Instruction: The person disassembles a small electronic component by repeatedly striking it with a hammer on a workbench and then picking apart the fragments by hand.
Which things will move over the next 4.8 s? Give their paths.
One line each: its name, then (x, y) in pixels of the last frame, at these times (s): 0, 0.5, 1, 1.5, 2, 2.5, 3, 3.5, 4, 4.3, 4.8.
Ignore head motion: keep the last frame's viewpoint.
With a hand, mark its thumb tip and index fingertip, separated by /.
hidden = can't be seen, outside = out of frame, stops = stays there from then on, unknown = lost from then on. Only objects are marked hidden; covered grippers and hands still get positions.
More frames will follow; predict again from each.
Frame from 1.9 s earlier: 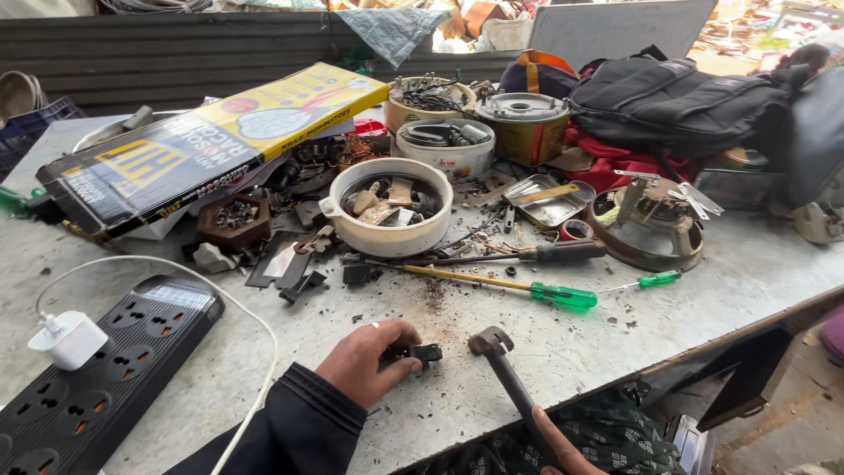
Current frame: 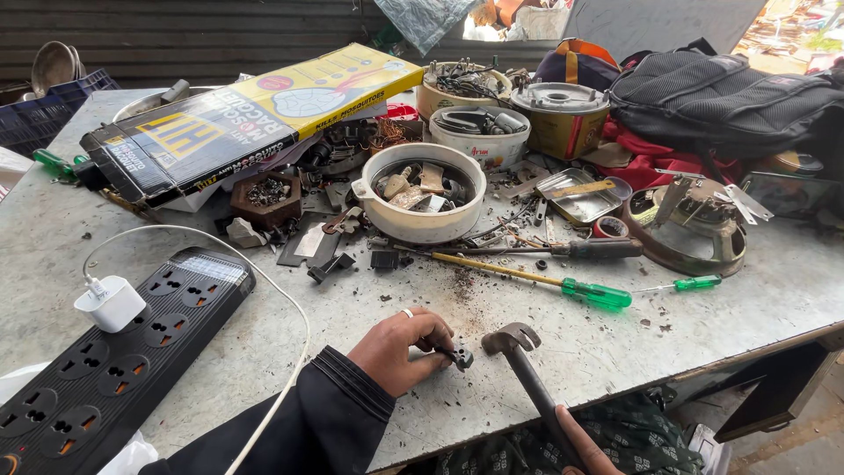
claw hammer: hidden hidden hidden (641, 345) (694, 318) (575, 311) (536, 342) (538, 336) (537, 335) (539, 332) (544, 334)
small black electronic component: (458, 356) (457, 361) (456, 347) (456, 343) (458, 342) (403, 283) (358, 236) (395, 263) (444, 340) (446, 338) (449, 346)
left hand: (444, 365)/(445, 349) (443, 369)/(446, 345) (453, 377)/(457, 324) (452, 363)/(447, 341) (451, 361)/(448, 341) (424, 320)/(422, 303) (354, 259)/(346, 235) (381, 264)/(395, 254) (418, 315)/(414, 307) (437, 339)/(447, 311) (456, 364)/(456, 338)

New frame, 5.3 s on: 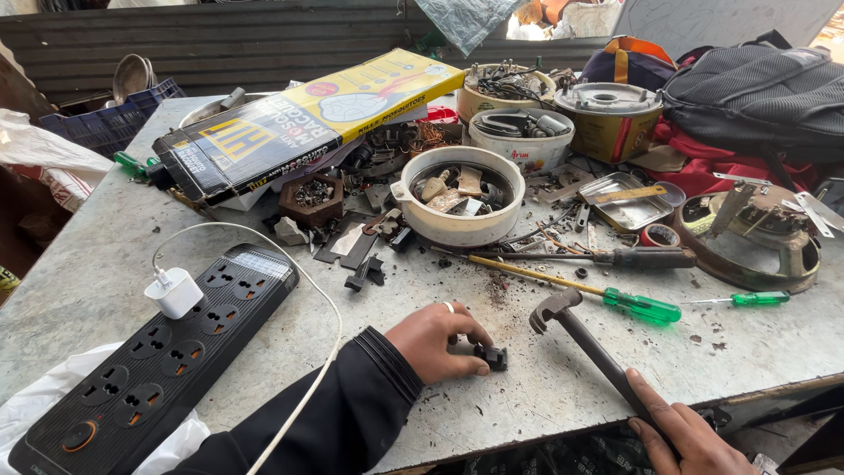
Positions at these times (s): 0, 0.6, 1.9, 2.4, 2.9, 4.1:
claw hammer: (587, 343) (610, 359) (591, 369) stops
small black electronic component: (488, 356) (491, 349) hidden hidden (391, 234) (503, 346)
left hand: (483, 367)/(486, 344) (489, 372)/(482, 345) (452, 291)/(437, 291) (370, 253)/(370, 235) (394, 245)/(388, 233) (502, 356)/(513, 326)
right hand: (629, 427)/(633, 367) (618, 474)/(613, 418) (627, 460)/(626, 407) (620, 456)/(621, 409) (626, 457)/(627, 408) (621, 460)/(622, 404)

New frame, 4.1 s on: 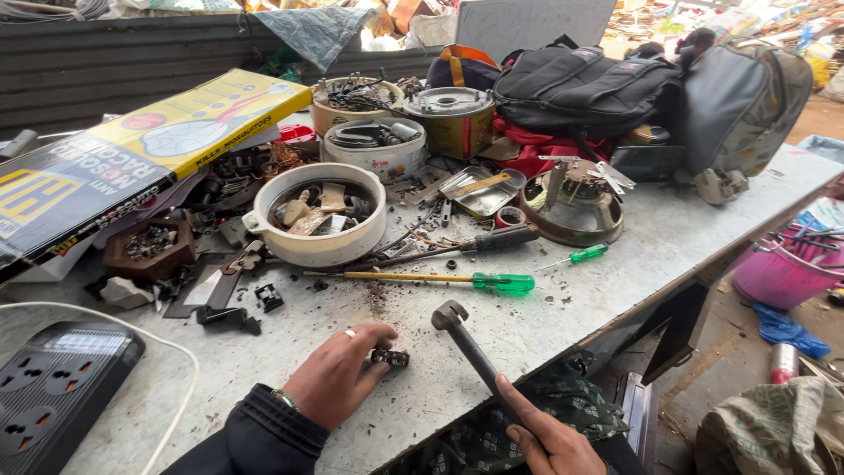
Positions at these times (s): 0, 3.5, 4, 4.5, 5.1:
claw hammer: (473, 354) hidden hidden hidden (441, 323)
right hand: (513, 430)/(506, 378) (664, 155)/(670, 148) (667, 150)/(672, 142) (620, 223)/(619, 218) (470, 356)/(473, 329)

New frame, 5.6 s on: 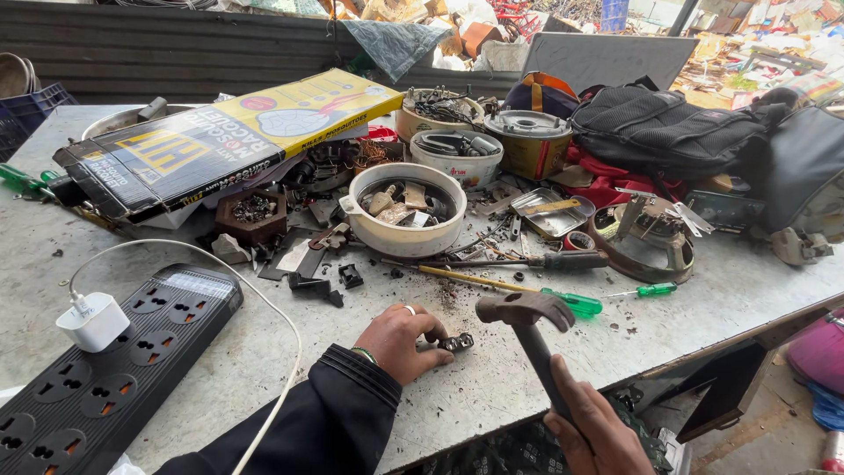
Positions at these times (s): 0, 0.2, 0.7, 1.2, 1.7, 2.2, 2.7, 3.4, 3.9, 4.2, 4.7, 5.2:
claw hammer: (538, 352) (521, 355) (528, 372) (529, 377) (529, 376) (530, 377) (528, 379) (531, 367) (501, 355) (589, 292) (530, 321) (567, 279)
small black electronic component: (454, 343) (458, 340) (448, 338) (463, 357) (465, 355) (465, 351) (445, 339) (449, 346) (448, 344) (445, 332) (448, 329) (448, 320)
left hand: (449, 363)/(442, 341) (451, 359)/(442, 340) (450, 350)/(456, 329) (453, 363)/(467, 347) (460, 360)/(463, 348) (458, 354)/(464, 336) (430, 332)/(446, 309) (467, 378)/(453, 306) (463, 373)/(439, 276) (445, 352)/(440, 272) (443, 341)/(446, 288) (441, 337)/(446, 283)
right hand: (542, 415)/(553, 359) (545, 424)/(538, 360) (548, 437)/(543, 374) (547, 439)/(541, 379) (544, 435)/(542, 378) (545, 436)/(543, 378) (546, 438)/(539, 381) (555, 429)/(553, 371) (531, 410)/(515, 354) (601, 381)/(613, 316) (558, 388)/(561, 329) (595, 357)/(597, 295)

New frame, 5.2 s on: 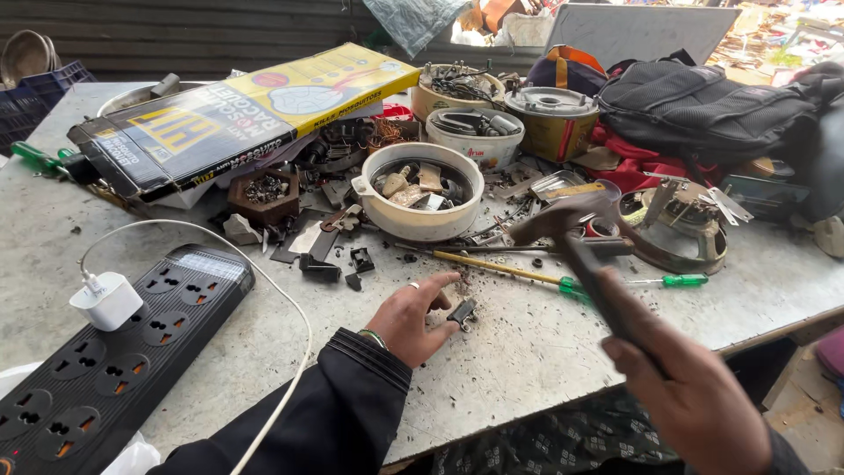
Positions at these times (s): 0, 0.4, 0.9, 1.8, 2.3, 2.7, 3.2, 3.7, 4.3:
claw hammer: (584, 270) (521, 320) (650, 245) (549, 303) (542, 345) (539, 348) (535, 351) (534, 351) (541, 352)
small black electronic component: (459, 311) (457, 305) (460, 304) (461, 301) (458, 325) (461, 332) (455, 326) stops
left hand: (452, 329)/(458, 274) (462, 330)/(456, 285) (459, 322)/(458, 288) (461, 317)/(454, 295) (449, 336)/(445, 319) (456, 339)/(455, 320) (454, 339)/(452, 316) (449, 339)/(444, 318) (446, 334)/(452, 309)
right hand: (613, 353)/(617, 288) (546, 374)/(538, 316) (583, 354)/(584, 293) (569, 356)/(564, 291) (562, 399)/(557, 342) (567, 403)/(556, 341) (566, 407)/(550, 342) (568, 408)/(551, 348) (571, 408)/(556, 341)

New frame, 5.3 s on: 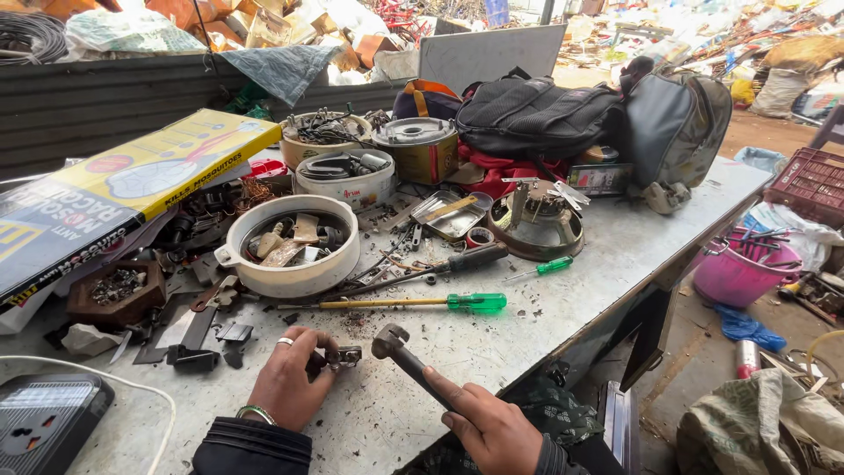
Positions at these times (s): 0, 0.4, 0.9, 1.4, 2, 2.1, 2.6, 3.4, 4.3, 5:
claw hammer: (415, 369) (419, 366) (419, 366) (417, 369) (417, 362) (429, 320) (455, 266) (405, 272) (411, 324) (445, 359)
right hand: (450, 418)/(433, 365) (451, 418)/(436, 362) (451, 417)/(438, 361) (453, 421)/(433, 361) (453, 409)/(442, 347) (461, 391)/(456, 327) (467, 353)/(471, 294) (447, 340)/(430, 282) (441, 364)/(421, 311) (477, 409)/(459, 355)

